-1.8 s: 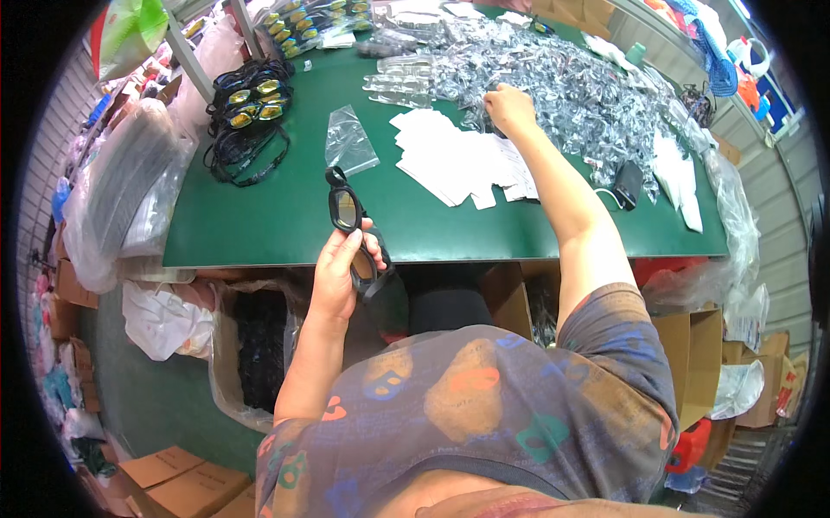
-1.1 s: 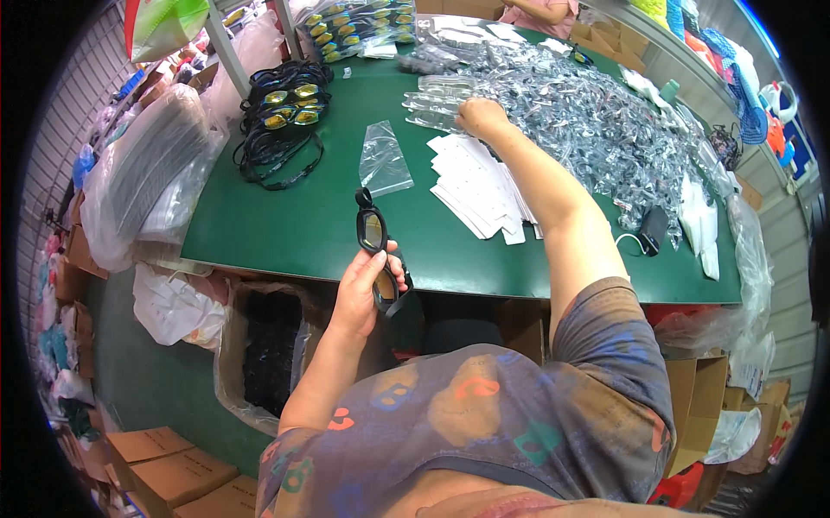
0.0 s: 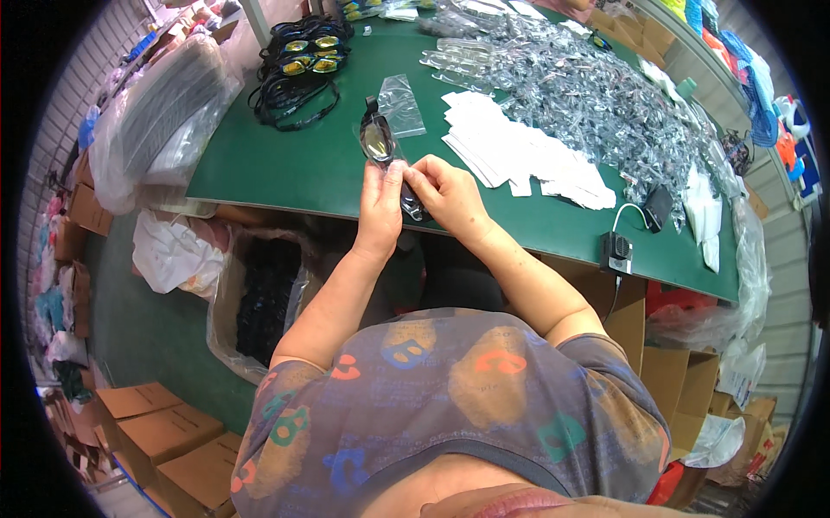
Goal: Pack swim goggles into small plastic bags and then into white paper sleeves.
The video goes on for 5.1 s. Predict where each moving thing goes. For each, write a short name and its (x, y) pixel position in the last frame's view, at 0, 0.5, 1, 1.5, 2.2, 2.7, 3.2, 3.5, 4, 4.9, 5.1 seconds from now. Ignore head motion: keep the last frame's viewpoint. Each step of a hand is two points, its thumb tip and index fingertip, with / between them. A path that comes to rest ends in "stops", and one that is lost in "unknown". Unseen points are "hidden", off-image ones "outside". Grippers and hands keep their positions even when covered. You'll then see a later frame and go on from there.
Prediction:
black swim goggles with mirrored lenses: (392, 166) (401, 182) (397, 195) (427, 197) (421, 205) (422, 201) (414, 193) (418, 193) (397, 183) (430, 191) (423, 205)
clear molded plastic goggle insert: (388, 159) (400, 179) (397, 195) (424, 197) (415, 201) (418, 195) hidden hidden hidden hidden hidden
small clear accessory packet: hidden hidden hidden (485, 201) (422, 226) (425, 215) hidden hidden hidden hidden hidden
white paper slip: hidden hidden hidden hidden hidden (481, 137) (421, 185) (410, 180) (386, 170) (426, 188) (419, 200)
left hand: (395, 167)/(398, 149) (410, 178)/(423, 156) (402, 191)/(406, 194) (431, 191)/(440, 181) (422, 208)/(438, 195) (430, 208)/(432, 192) (418, 193)/(430, 185) (416, 193)/(427, 175) (394, 186)/(406, 160) (436, 195)/(445, 191) (433, 219)/(435, 208)
right hand: (410, 171)/(414, 173) (428, 181)/(421, 183) (575, 115)/(593, 115) (490, 189)/(481, 188) (503, 178)/(507, 165) (516, 159)/(518, 153) (429, 242)/(437, 225) (473, 179)/(465, 177) (483, 178)/(469, 180) (415, 141)/(420, 128) (421, 148)/(405, 153)

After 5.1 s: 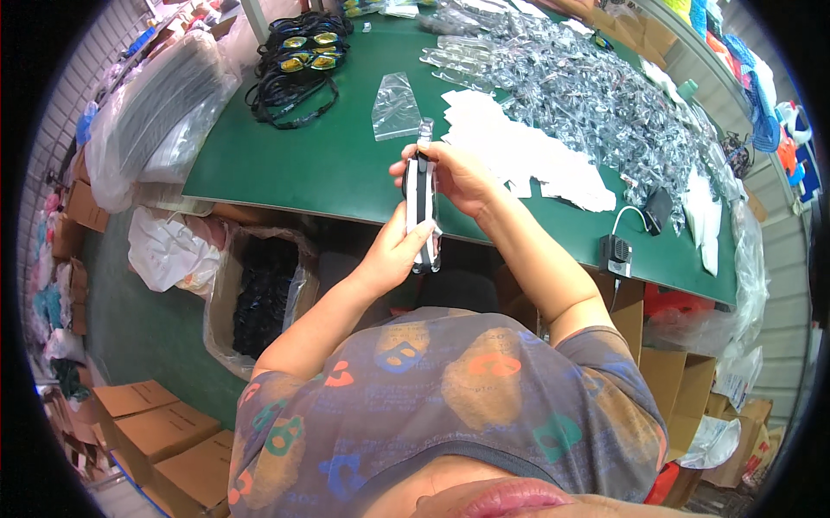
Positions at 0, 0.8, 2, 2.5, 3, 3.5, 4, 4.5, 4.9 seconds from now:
black swim goggles with mirrored lenses: (421, 207) (409, 257) (477, 218) (429, 227) (424, 236) (417, 245) (406, 244) (412, 243) (414, 237)
white paper slip: (418, 202) (404, 260) hidden hidden hidden hidden hidden hidden hidden
clear zip bag: (396, 107) (396, 107) (411, 232) (394, 278) (403, 272) (386, 254) (388, 224) (387, 210) (404, 199)
left hand: (431, 222)/(434, 210) (412, 257)/(423, 251) (378, 260)/(382, 258) (382, 259)/(376, 258) (403, 264)/(395, 262) (360, 248)/(363, 246) (376, 221)/(377, 213) (387, 240)/(388, 234) (387, 232)/(383, 232)
right hand: (420, 149)/(404, 154) (436, 226)/(406, 211) (455, 245)/(466, 232) (411, 268)/(416, 253) (411, 265)/(414, 240) (411, 273)/(414, 247) (421, 268)/(428, 239) (407, 241)/(402, 257) (415, 227)/(390, 232)

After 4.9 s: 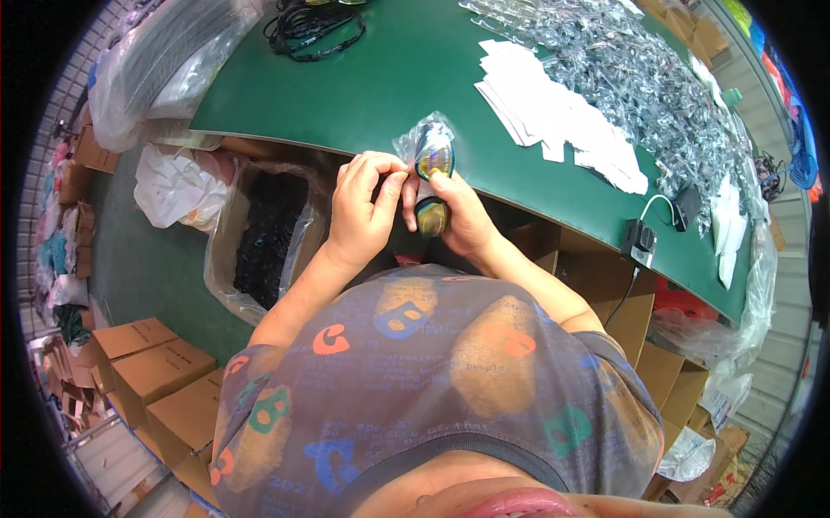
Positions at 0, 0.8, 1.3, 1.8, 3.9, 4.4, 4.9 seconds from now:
black swim goggles with mirrored lenses: (432, 185) (436, 176) (418, 163) (421, 164) (459, 216) (460, 244) (435, 261)
clear zip bag: (425, 142) (416, 112) (384, 114) (401, 129) (453, 221) (458, 245) (430, 264)
left hand: (402, 176)/(399, 175) (420, 196)/(423, 188) (408, 150)/(421, 146) (406, 145)/(427, 155) (432, 227)/(409, 227) (396, 212)/(381, 209) (426, 266)/(428, 252)
right hand: (435, 174)/(406, 177) (432, 203)/(418, 182) (428, 209)/(418, 185) (435, 213)/(433, 160) (468, 239)/(475, 213) (441, 269)/(444, 231) (431, 295)/(411, 253)

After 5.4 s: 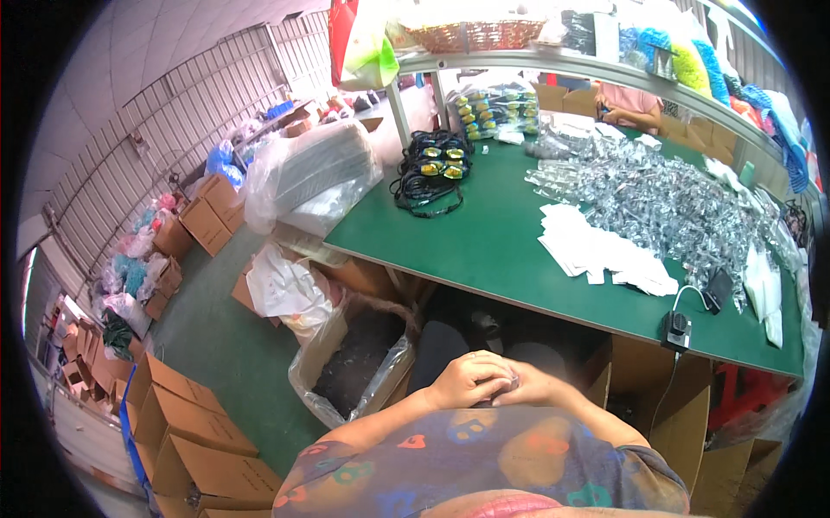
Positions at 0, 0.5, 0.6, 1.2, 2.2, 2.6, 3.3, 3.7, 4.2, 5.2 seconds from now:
black swim goggles with mirrored lenses: hidden hidden hidden (507, 362) (525, 344) (520, 357) (501, 354) (499, 355) (505, 355) (508, 354)
clear zip bag: (507, 382) (507, 373) (507, 372) (507, 362) (527, 341) (524, 352) (502, 351) (499, 351) (504, 350) (509, 350)
left hand: (506, 384)/(508, 379) (513, 389)/(515, 384) (515, 388)/(517, 384) (499, 348)/(503, 340) (523, 339)/(521, 339) (530, 342)/(531, 338) (493, 353)/(488, 338) (497, 360)/(502, 326) (503, 355)/(506, 319) (505, 355)/(510, 317)
right hand: (494, 404)/(482, 375) (487, 404)/(478, 382) (487, 403)/(478, 381) (499, 383)/(492, 365) (533, 343)/(539, 339) (545, 343)/(542, 338) (524, 346)/(521, 349) (525, 341)/(520, 342) (523, 345)/(523, 343) (524, 349)/(528, 336)

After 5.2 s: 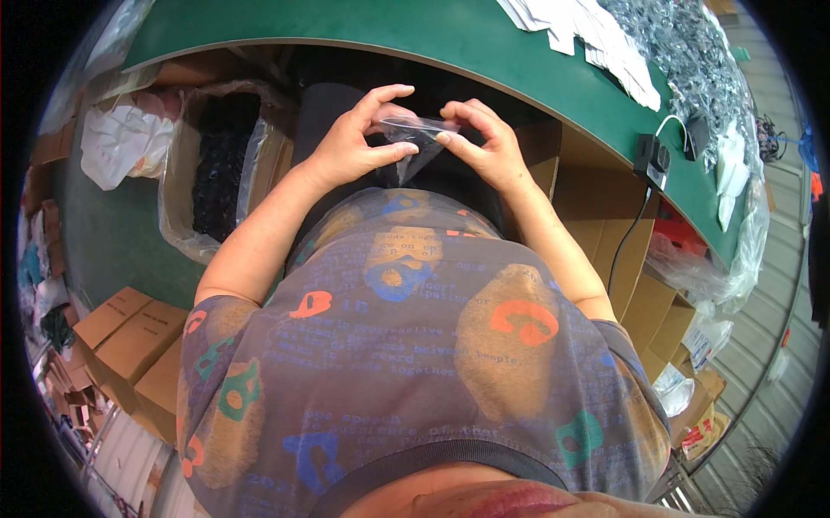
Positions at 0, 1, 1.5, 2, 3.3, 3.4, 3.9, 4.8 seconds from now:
black swim goggles with mirrored lenses: (414, 150) (413, 148) (410, 146) (407, 144) (405, 138) (405, 138) (459, 188) (692, 295)
clear zip bag: (415, 142) (413, 143) (410, 141) (408, 136) (397, 129) (403, 133) (460, 180) (697, 298)
left hand: (409, 152)/(412, 90) (414, 153)/(418, 93) (415, 154)/(419, 93) (422, 156)/(418, 81) (418, 155)/(415, 77) (414, 152)/(410, 87) (434, 180)/(429, 170) unknown
right hand: (440, 141)/(444, 119) (438, 139)/(439, 135) (430, 139)/(431, 132) (424, 136)/(426, 127) (407, 134)/(414, 114) (424, 137)/(429, 110) (493, 197)/(494, 185) (711, 330)/(712, 319)

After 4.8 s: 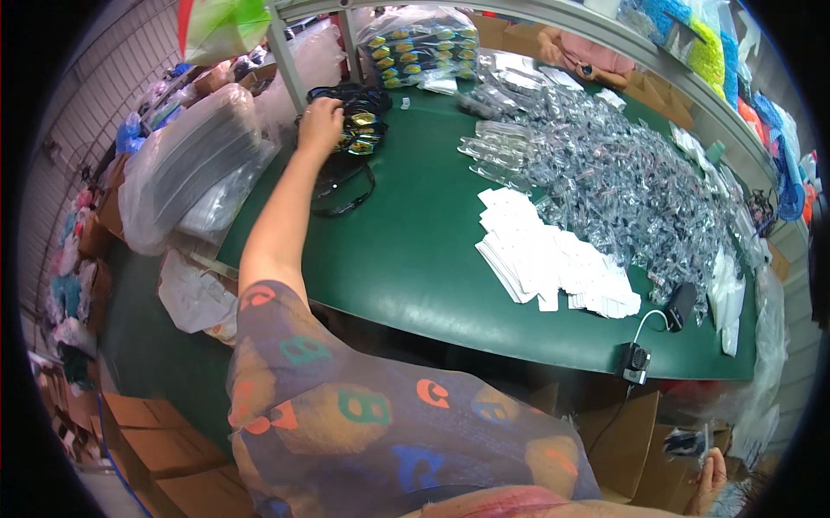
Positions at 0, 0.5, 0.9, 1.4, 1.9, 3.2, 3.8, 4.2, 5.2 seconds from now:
whitish pack of plastic bags: (730, 317) (730, 317) (730, 317) (731, 318) (746, 310) (424, 314) (434, 309) (428, 292) (429, 279)
left hand: (343, 110)/(340, 103) (370, 94)/(368, 90) (461, 238)/(463, 233) (445, 219)/(445, 218) (447, 219)/(446, 219) (413, 305)/(413, 294) (427, 297)/(424, 296) (406, 257)/(404, 251) (406, 263)/(404, 258)
right hand: (706, 461)/(708, 451) (699, 398)/(707, 382) (647, 278)/(648, 271) (728, 308)/(738, 307) (752, 315)/(757, 309) (435, 318)/(434, 300) (443, 306)/(450, 305) (461, 300)/(463, 311) (466, 291)/(479, 285)

